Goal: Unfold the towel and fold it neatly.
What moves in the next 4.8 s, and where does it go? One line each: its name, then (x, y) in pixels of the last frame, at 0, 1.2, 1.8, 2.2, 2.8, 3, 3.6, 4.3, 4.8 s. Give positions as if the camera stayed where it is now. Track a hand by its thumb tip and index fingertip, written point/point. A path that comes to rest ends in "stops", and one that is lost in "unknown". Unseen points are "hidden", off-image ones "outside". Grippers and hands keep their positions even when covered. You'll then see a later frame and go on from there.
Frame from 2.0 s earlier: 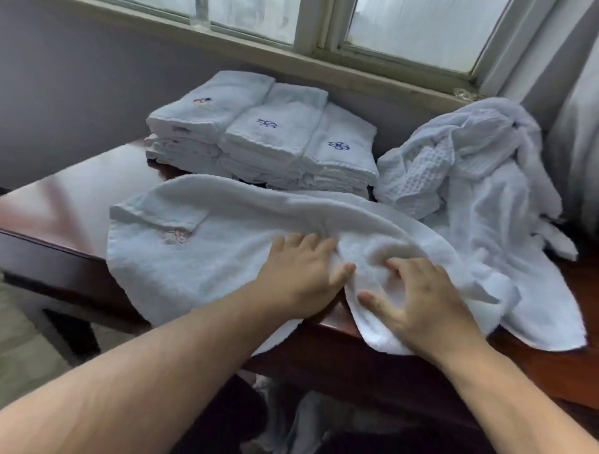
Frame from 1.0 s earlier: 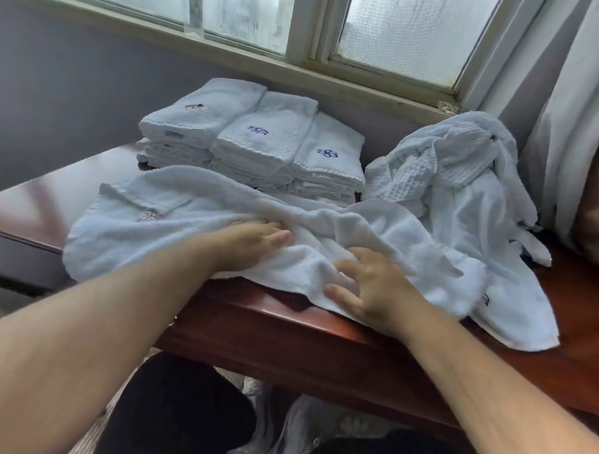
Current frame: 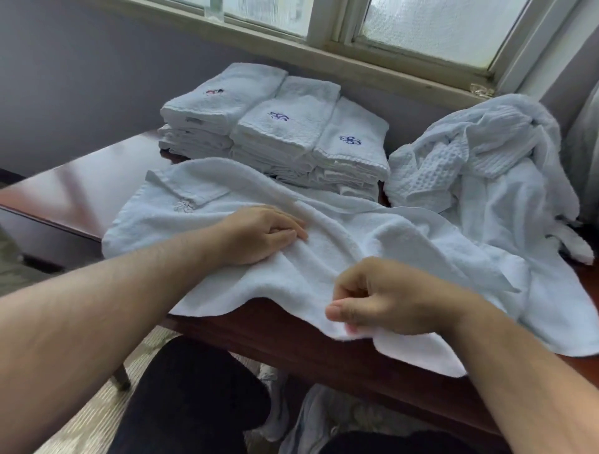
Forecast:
white towel with red flower embroidery: (314, 257) (274, 251) (271, 249) (267, 252) (271, 250) (270, 253) (274, 258) (287, 262) (289, 271)
left hand: (295, 231)/(308, 233) (411, 285)/(422, 235) (399, 271)/(387, 229) (398, 270)/(391, 237) (396, 269)/(393, 240) (397, 272)/(393, 240) (393, 269)/(390, 267) (369, 238)/(372, 234) (425, 241)/(431, 204)
right hand: (319, 310)/(337, 320) (486, 236)/(489, 251) (519, 238)/(504, 245) (528, 231)/(496, 248) (517, 289)/(522, 299) (518, 287)/(546, 291) (479, 246)/(483, 258) (432, 221)/(420, 243) (494, 209)/(483, 232)

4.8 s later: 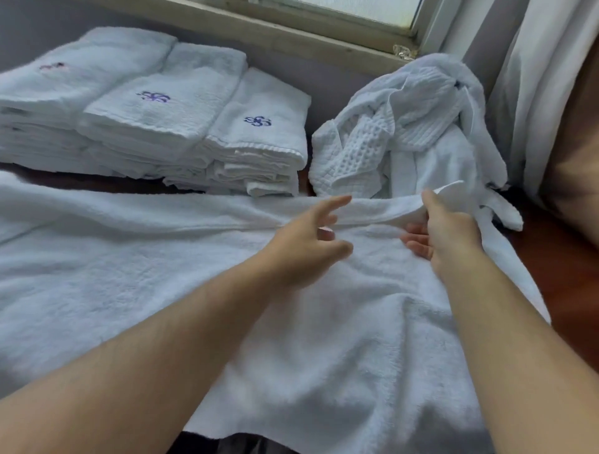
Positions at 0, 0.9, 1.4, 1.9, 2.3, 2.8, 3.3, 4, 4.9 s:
white towel with red flower embroidery: (201, 295) (214, 297) (206, 291) (203, 311) (200, 312) (205, 317) (205, 318) (183, 294) (172, 302)
left hand: (349, 242)/(352, 194) (348, 221)/(347, 228) (328, 203)/(337, 213) (338, 258)/(334, 287) (326, 248)/(312, 286) (323, 277)/(286, 306) (164, 265)/(168, 218) outside outside
right hand: (425, 188)/(417, 215) (451, 204)/(446, 204) (423, 202)/(415, 216) (488, 250)/(474, 270) (494, 276)/(483, 269) (395, 277)/(388, 273) (218, 221)/(207, 214) (120, 237)/(125, 233) (87, 269)/(80, 267)

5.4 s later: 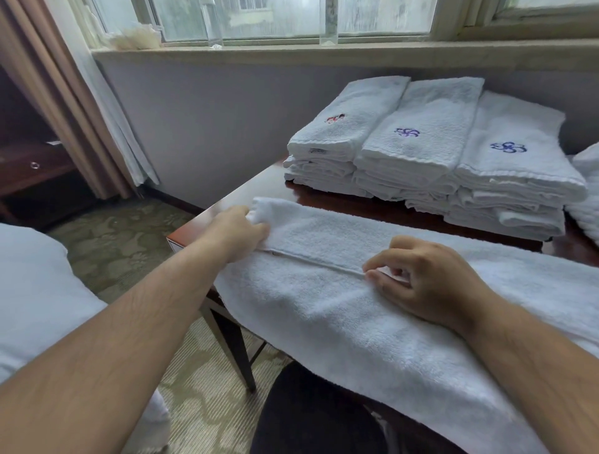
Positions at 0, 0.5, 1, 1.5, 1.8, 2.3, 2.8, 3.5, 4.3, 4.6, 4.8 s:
white towel with red flower embroidery: (431, 318) (434, 322) (436, 321) (443, 324) (462, 340) (460, 319) (447, 313) (460, 311) (463, 334) (461, 331) (487, 341)
left hand: (263, 222)/(252, 225) (257, 222)/(247, 220) (239, 250)/(223, 225) (238, 259)/(206, 249) (405, 288)/(399, 247) (469, 280)/(470, 261) (583, 299)/(586, 296) outside outside outside outside
right hand: (369, 273)/(364, 273) (378, 272)/(366, 273) (379, 285)/(364, 272) (394, 283)/(382, 266) (521, 333)/(509, 296) outside outside outside outside outside outside

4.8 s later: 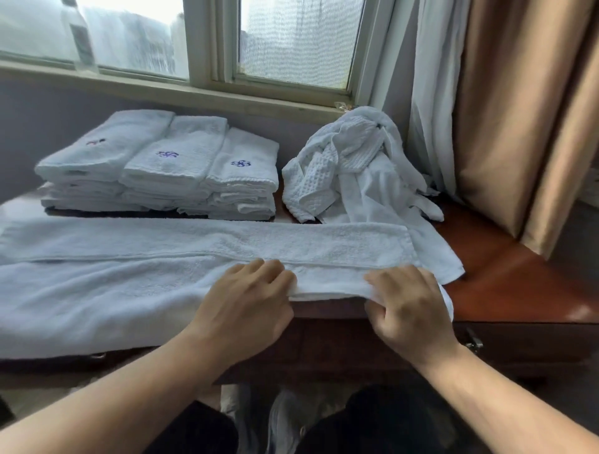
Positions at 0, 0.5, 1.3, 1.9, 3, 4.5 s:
white towel with red flower embroidery: (206, 276) (232, 250) (237, 252) (213, 250) (211, 248) (232, 254)
left hand: (281, 300)/(281, 293) (291, 209)/(284, 209) (224, 237)/(220, 212) outside/(2, 263) (15, 221)/(13, 206) (40, 189)/(39, 205)
right hand: (376, 292)/(371, 280) (410, 232)/(414, 235) (296, 238)/(311, 231) (137, 257)/(146, 232) (137, 242)/(143, 224) (164, 218)/(165, 219)

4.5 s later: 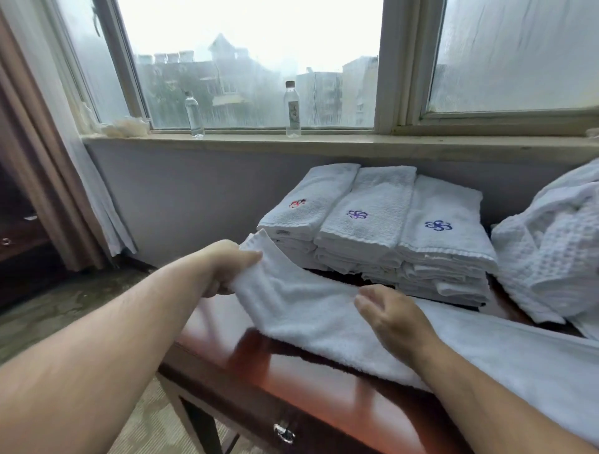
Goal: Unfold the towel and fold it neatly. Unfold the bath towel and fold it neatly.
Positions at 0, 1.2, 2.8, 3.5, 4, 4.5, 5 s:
white towel with red flower embroidery: (421, 342) outside (410, 224) (477, 182) (461, 192) (461, 221) (445, 211)
left hand: (262, 254)/(259, 266) (592, 331)/(595, 323) (461, 100)/(448, 54) (436, 227)/(437, 229) (429, 196)/(412, 183) (427, 213)/(422, 193) (414, 223)/(424, 208)
right hand: (356, 295)/(354, 291) outside (447, 155)/(445, 160) (506, 98)/(488, 105) (477, 144)/(467, 153) (464, 189)/(478, 186) (452, 213)/(444, 204)

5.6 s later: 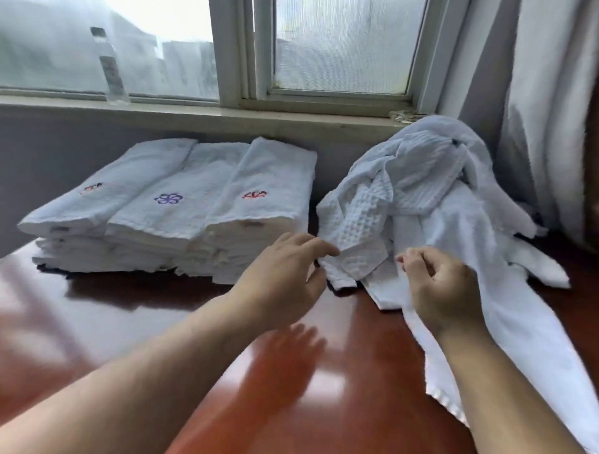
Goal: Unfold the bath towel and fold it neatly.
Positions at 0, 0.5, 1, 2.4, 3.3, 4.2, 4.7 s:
white waffle-textured bath towel: (379, 197) (379, 197) (380, 199) (395, 210) (395, 217) (381, 233) (384, 227)
left hand: (322, 267)/(339, 247) (380, 249)/(346, 211) (376, 251)/(367, 213) (363, 238)/(372, 236) (354, 197)/(384, 229) (407, 175)/(404, 181) (407, 249)/(401, 246)
right hand: (414, 251)/(401, 267) (427, 236)/(425, 265) (422, 220)/(410, 242) (431, 247)/(425, 268) (429, 208)/(410, 228) (512, 125)/(508, 138) (427, 156)/(427, 177)

